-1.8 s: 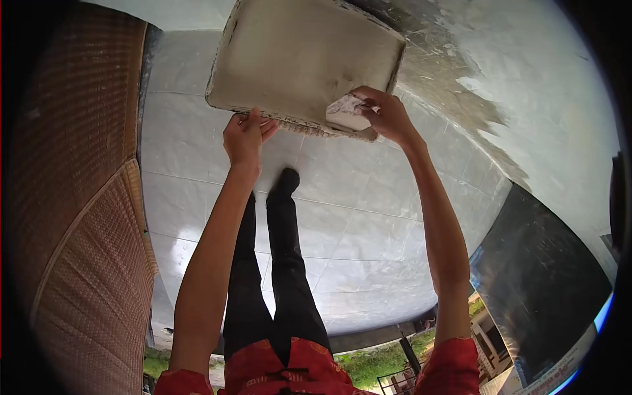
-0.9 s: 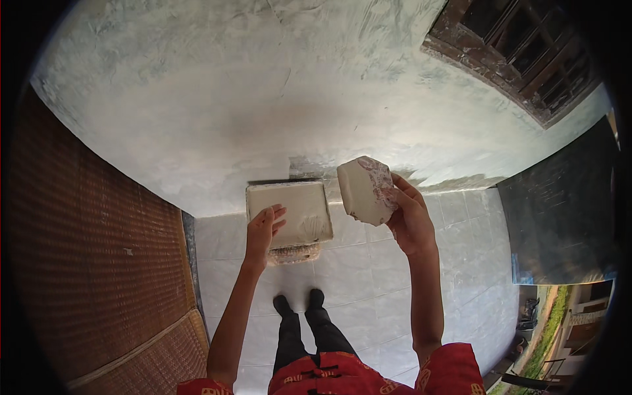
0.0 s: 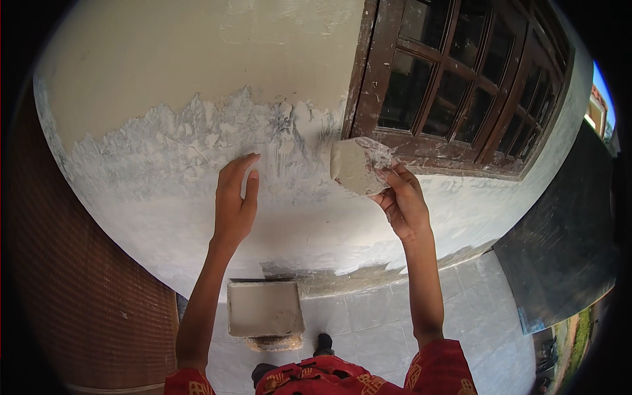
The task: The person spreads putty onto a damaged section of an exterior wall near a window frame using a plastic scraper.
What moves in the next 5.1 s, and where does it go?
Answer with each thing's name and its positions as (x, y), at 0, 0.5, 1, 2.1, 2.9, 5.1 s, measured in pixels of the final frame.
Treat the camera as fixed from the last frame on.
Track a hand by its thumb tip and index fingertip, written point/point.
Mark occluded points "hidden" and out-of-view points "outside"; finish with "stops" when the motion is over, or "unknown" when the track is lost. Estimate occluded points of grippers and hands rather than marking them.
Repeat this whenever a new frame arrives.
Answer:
putty-coated plastic scraper: (361, 165) (354, 123) (327, 138) (341, 176) (339, 119) (354, 99)
left hand: (254, 174)/(257, 158) (253, 133)/(255, 116) (248, 126)/(247, 113) (248, 117)/(249, 104) (242, 108)/(240, 93) (243, 112)/(240, 98)
right hand: (385, 171)/(378, 158) (368, 146)/(363, 124) (324, 159)/(317, 149) (351, 192)/(350, 180) (363, 129)/(374, 110) (368, 114)/(382, 99)

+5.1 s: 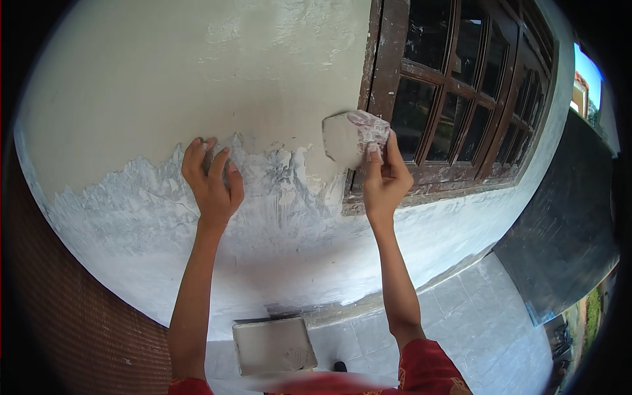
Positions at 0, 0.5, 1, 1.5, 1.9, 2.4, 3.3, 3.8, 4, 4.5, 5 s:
putty-coated plastic scraper: (354, 137) (371, 141) (336, 165) (380, 164) (358, 142) (368, 144) (331, 141) (342, 133) (343, 133) (332, 132) (362, 135)
right hand: (372, 154)/(385, 134) (386, 154)/(399, 136) (361, 176)/(373, 156) (392, 178)/(405, 164) (373, 154)/(386, 138) (376, 156)/(390, 139) (358, 153)/(374, 133) (364, 147)/(379, 128) (363, 146)/(378, 126) (349, 145)/(367, 124) (374, 148)/(390, 130)

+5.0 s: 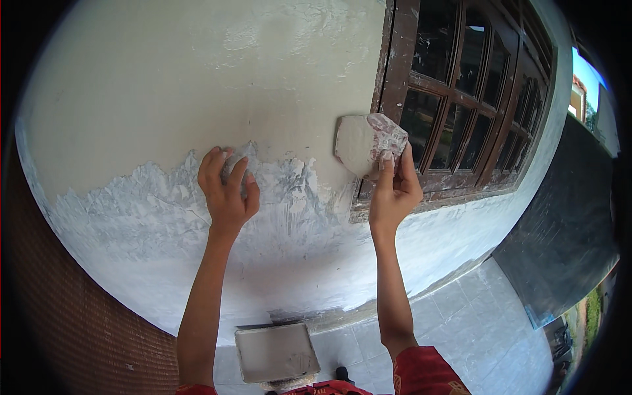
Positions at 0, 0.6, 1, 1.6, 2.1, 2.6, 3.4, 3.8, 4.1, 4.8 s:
putty-coated plastic scraper: (369, 144) (355, 168) (360, 165) (368, 182) (350, 161) (389, 153) (380, 166) (381, 164) (418, 193) (337, 335)
right hand: (381, 157)/(396, 139) (377, 180)/(391, 163) (382, 179)/(395, 162) (382, 196)/(394, 178) (372, 177)/(384, 159) (401, 167)/(414, 152) (395, 176)/(405, 162) (402, 174)/(411, 160) (433, 208)/(443, 191) (357, 345)/(362, 324)

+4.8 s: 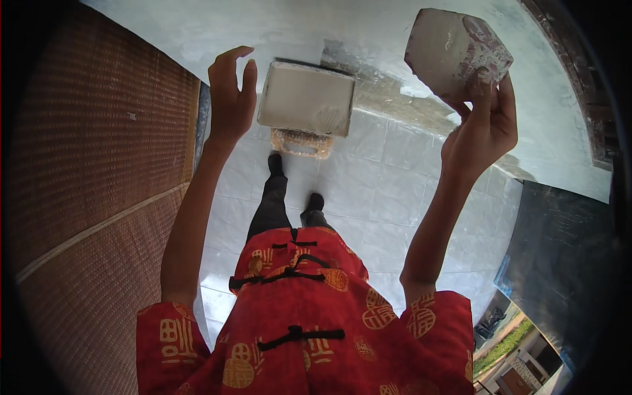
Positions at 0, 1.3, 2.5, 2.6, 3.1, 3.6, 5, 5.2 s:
putty-coated plastic scraper: (456, 54) (333, 109) (328, 131) (328, 130) (331, 131) (354, 89) hidden hidden
left hand: (256, 67)/(253, 52) (283, 131)/(287, 138) (283, 129)/(286, 137) (284, 129)/(287, 137) (283, 131)/(286, 139) (283, 109)/(288, 114) unknown
right hand: (481, 81)/(491, 66) (342, 106)/(337, 101) (336, 129)/(330, 125) (336, 128)/(331, 123) (338, 125)/(336, 117) (369, 89)/(367, 81) unknown

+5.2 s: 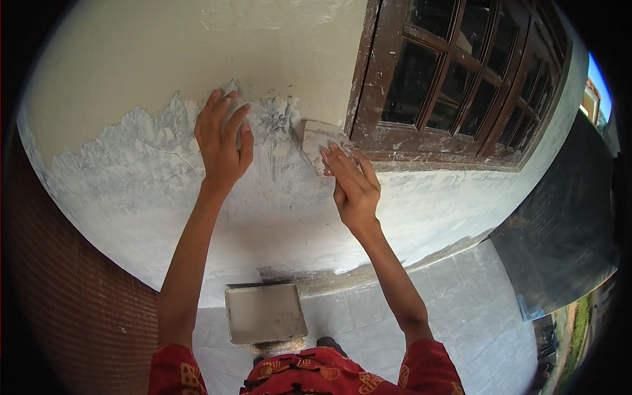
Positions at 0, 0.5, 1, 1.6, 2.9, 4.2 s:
putty-coated plastic scraper: (327, 146) (315, 159) (316, 166) (316, 198) (362, 135) (326, 116)
left hand: (243, 122)/(247, 104) (234, 125)/(232, 108) (230, 122)/(221, 106) (241, 127)/(241, 113) (228, 113)/(222, 96) (229, 115)/(224, 99)
right hand: (341, 172)/(329, 152) (313, 178)/(307, 167) (314, 183)/(307, 174) (316, 220)/(309, 211) (373, 149)/(388, 132) (349, 129)/(367, 109)

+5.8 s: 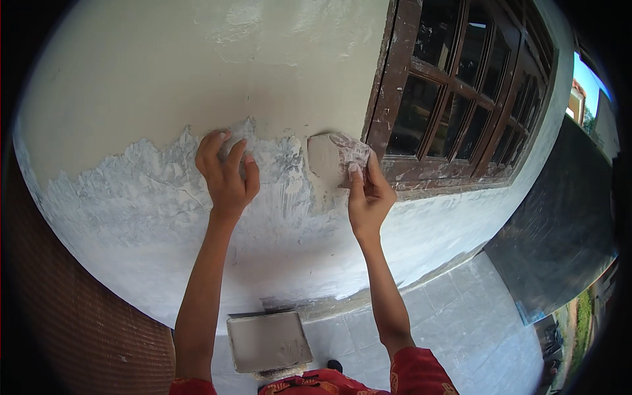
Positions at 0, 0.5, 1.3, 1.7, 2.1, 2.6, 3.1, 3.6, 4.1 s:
putty-coated plastic scraper: (338, 159) (370, 172) (380, 181) (363, 161) (348, 159) (344, 167) (382, 179) (374, 182) (363, 184)
left hand: (248, 156)/(245, 141) (246, 155)/(243, 141) (248, 156)/(245, 140) (248, 156)/(245, 141) (247, 155)/(243, 139) (246, 155)/(242, 138) (248, 155)/(238, 132) (246, 154)/(236, 129) (248, 151)/(236, 122)
right hand: (365, 170)/(378, 152) (380, 182)/(392, 166) (392, 190)/(402, 175) (375, 171)/(387, 154) (363, 171)/(379, 152) (365, 177)/(377, 159) (390, 189)/(401, 176) (385, 191)/(395, 177) (379, 194)/(390, 179)

